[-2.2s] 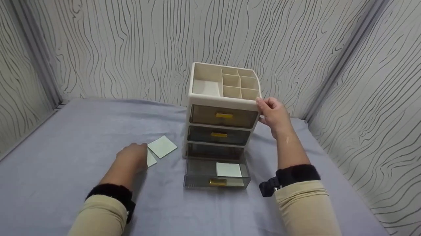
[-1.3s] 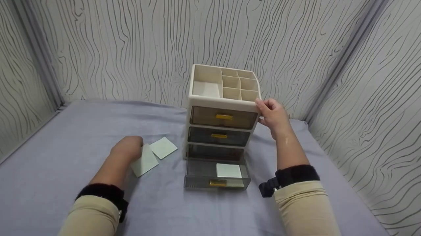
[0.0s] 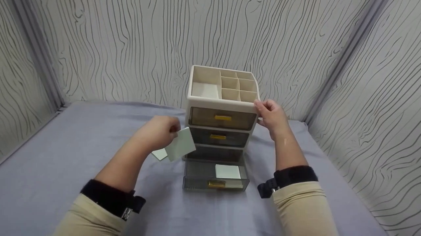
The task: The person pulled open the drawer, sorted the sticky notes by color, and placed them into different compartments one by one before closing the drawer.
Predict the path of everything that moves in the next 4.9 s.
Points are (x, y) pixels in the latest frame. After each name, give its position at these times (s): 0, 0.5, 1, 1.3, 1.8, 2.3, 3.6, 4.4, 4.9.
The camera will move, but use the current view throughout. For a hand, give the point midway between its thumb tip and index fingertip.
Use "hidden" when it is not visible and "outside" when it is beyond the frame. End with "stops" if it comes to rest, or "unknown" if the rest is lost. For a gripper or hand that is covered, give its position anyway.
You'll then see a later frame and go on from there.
pale green sticky note pad: (180, 144) (204, 152) (201, 166) (202, 169) (204, 170) (206, 171) (199, 171) stops
pale green sticky note pad: (160, 154) (160, 154) (160, 154) (160, 154) (160, 154) (160, 154) (160, 154) (160, 154) (167, 146)
left hand: (181, 140) (206, 148) (205, 160) (207, 167) (206, 166) (211, 166) (192, 148) (165, 154) (165, 157)

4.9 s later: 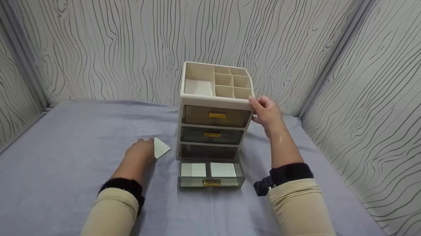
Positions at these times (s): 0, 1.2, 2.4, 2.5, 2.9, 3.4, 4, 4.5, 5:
pale green sticky note pad: (160, 148) (160, 149) (162, 154) (165, 154) (173, 151) (197, 158) (197, 168) (199, 169) (202, 170)
left hand: (159, 156) (156, 145) (161, 150) (164, 151) (171, 147) (194, 154) (196, 164) (197, 164) (202, 165)

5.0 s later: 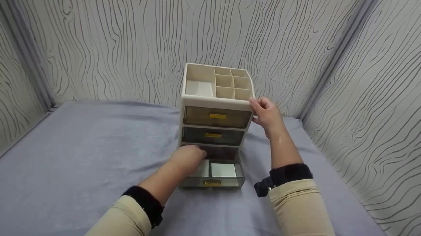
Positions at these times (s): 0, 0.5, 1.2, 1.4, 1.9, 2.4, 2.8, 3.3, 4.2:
translucent drawer with gold handle: (212, 175) (212, 175) (212, 175) (212, 175) (212, 175) (212, 175) (212, 173) (211, 167) (211, 155)
left hand: (202, 165) (206, 167) (206, 173) (211, 172) (221, 182) (219, 187) (220, 184) (217, 177) (216, 162)

